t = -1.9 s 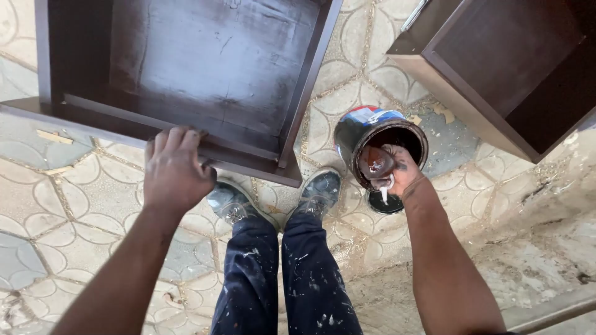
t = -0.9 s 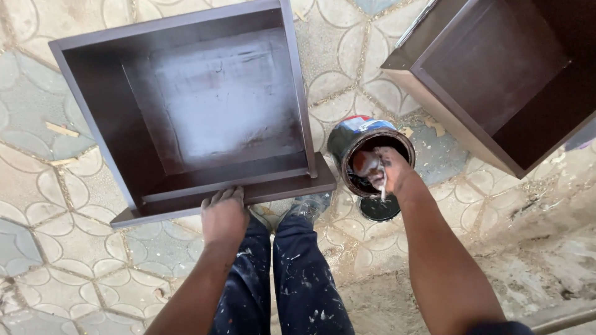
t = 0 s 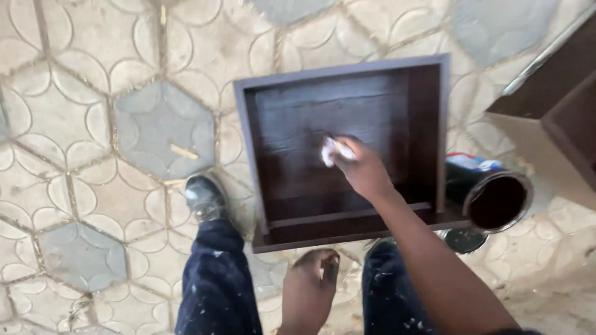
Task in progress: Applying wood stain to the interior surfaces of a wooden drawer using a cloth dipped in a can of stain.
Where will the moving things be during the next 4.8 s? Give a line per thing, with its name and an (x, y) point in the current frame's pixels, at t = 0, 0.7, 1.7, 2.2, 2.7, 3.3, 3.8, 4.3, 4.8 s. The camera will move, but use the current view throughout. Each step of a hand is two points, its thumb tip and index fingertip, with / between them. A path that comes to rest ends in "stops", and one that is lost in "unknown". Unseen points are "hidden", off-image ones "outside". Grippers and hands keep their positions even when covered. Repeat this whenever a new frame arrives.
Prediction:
stain-soaked white cloth: (333, 151) (335, 105) (288, 113) (334, 102) (286, 179) (400, 92) (395, 91) (317, 117) (287, 130)
left hand: (332, 260)/(335, 255) (289, 214)/(291, 212) (289, 199)/(289, 196) (291, 192)/(294, 188) (278, 188)/(282, 186) (314, 190)/(313, 187) (323, 193)/(322, 189) (315, 195)/(313, 194) (283, 187)/(287, 184)
right hand: (328, 151)/(333, 142) (338, 113)/(336, 104) (290, 121)/(286, 114) (321, 113)/(319, 115) (289, 191)/(286, 172) (396, 97)/(397, 97) (394, 95)/(391, 93) (323, 123)/(321, 131) (294, 133)/(291, 140)

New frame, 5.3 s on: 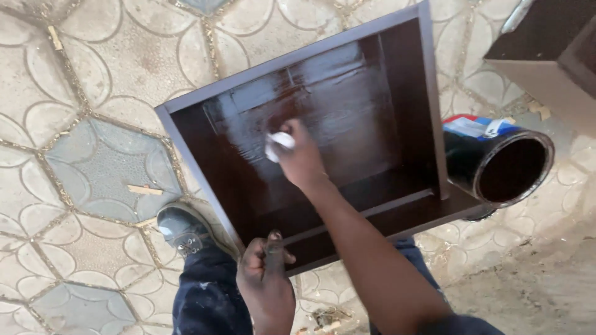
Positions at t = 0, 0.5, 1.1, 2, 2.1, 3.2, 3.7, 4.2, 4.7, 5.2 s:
stain-soaked white cloth: (277, 143) (501, 163) (482, 159) (490, 182) (512, 189) (381, 129) (351, 179) (385, 155) (350, 170) (267, 202)
left hand: (273, 236)/(288, 262) (510, 281)/(502, 267) (427, 294)/(419, 280) (401, 266)/(402, 252) (389, 255)/(391, 246) (333, 217)/(342, 211) (304, 223)/(312, 219) (294, 216)/(302, 213) (242, 219)/(248, 213) (219, 228)/(227, 224)
right hand: (270, 140)/(280, 134) (498, 166)/(506, 156) (481, 154)/(481, 148) (491, 165)/(492, 173) (528, 197)/(512, 175) (379, 128)/(378, 131) (355, 183)/(353, 190) (381, 153)/(384, 156) (345, 181)/(348, 190) (264, 210)/(264, 207)

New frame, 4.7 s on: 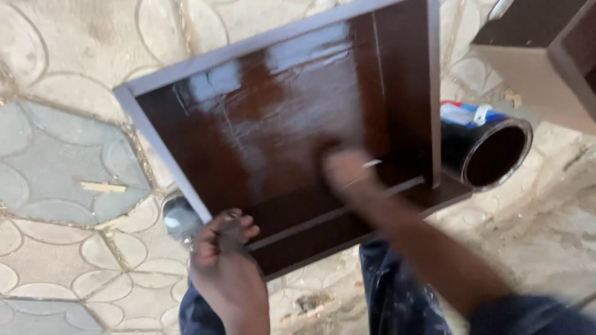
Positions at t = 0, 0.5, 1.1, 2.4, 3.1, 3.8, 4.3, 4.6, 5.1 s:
stain-soaked white cloth: (333, 158) (247, 196) (249, 187) (518, 186) (459, 139) (485, 167) (347, 154) (284, 164) (270, 175)
left hand: (230, 224)/(236, 216) (203, 236)/(211, 231) (250, 235)/(253, 224) (453, 261)/(442, 235) (454, 251)/(439, 233) (437, 246)/(429, 230) (277, 220)/(281, 211) (225, 231)/(230, 219) (186, 234)/(193, 225)
right hand: (329, 170)/(332, 179) (244, 205)/(245, 201) (258, 185)/(255, 189) (516, 182)/(515, 170) (459, 142)/(457, 137) (499, 188)/(499, 175) (349, 157)/(346, 149) (298, 166)/(291, 166) (286, 174)/(282, 179)

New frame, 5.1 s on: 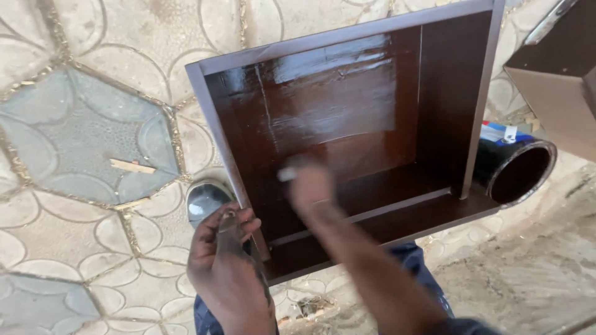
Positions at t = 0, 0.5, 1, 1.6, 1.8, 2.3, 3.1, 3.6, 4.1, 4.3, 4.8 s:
stain-soaked white cloth: (291, 172) (265, 172) (250, 154) (265, 140) (388, 90) (386, 91) (526, 196) (481, 157) (479, 160) (489, 178) (495, 185)
left hand: (230, 218)/(237, 210) (257, 211)/(262, 203) (266, 209)/(272, 198) (268, 204)/(272, 194) (262, 207)/(268, 199) (229, 213)/(236, 206) (448, 241)/(442, 231) (521, 275)/(505, 234) (505, 267)/(486, 239) (502, 265)/(483, 241) (494, 264)/(481, 245)
right hand: (307, 172)/(301, 177) (280, 168)/(276, 166) (272, 158)/(265, 144) (277, 142)/(269, 136) (279, 129)/(276, 124) (383, 94)/(378, 96) (524, 196)/(531, 183) (481, 158)/(479, 154) (483, 158)/(477, 156) (499, 170)/(498, 168) (492, 173)/(497, 181)

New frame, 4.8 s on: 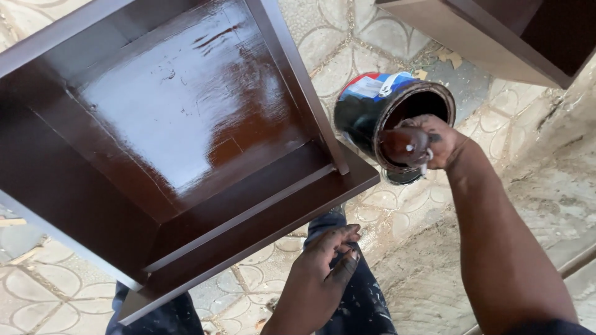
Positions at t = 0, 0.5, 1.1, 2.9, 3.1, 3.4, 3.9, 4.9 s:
stain-soaked white cloth: (406, 147) (422, 153) (130, 163) outside (43, 112) (123, 211) (91, 200) (167, 213)
left hand: (354, 252)/(356, 228) (243, 223)/(254, 213) (40, 225)/(16, 208) outside/(46, 217) outside/(33, 214) outside/(42, 218) outside/(40, 219) (56, 297)/(63, 224)
right hand: (402, 133)/(405, 142) (430, 137)/(414, 130) (121, 154)/(114, 150) outside (10, 125)/(20, 126) (110, 208)/(111, 212) (75, 192)/(69, 206) (155, 222)/(156, 229)

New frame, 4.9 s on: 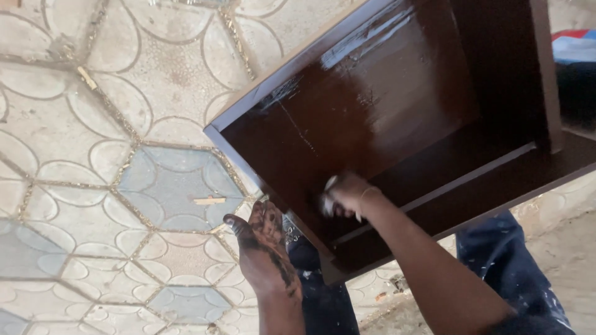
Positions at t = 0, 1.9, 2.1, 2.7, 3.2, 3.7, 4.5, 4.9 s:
stain-soaked white cloth: (332, 199) (298, 177) (268, 161) (234, 133) (213, 128) (322, 256) (182, 93) (326, 25)
left hand: (279, 269)/(271, 211) (210, 263)/(243, 231) (203, 287)/(234, 253) (206, 319)/(233, 281) (200, 329)/(227, 288) (196, 334)/(223, 291) (212, 318)/(229, 283) (248, 283)/(268, 257)
right hand: (322, 207)/(324, 213) (290, 176)/(286, 181) (258, 169)/(262, 158) (254, 135)/(230, 127) (237, 135)/(224, 128) (331, 251)/(329, 248) (188, 103)/(163, 75) (327, 30)/(319, 28)

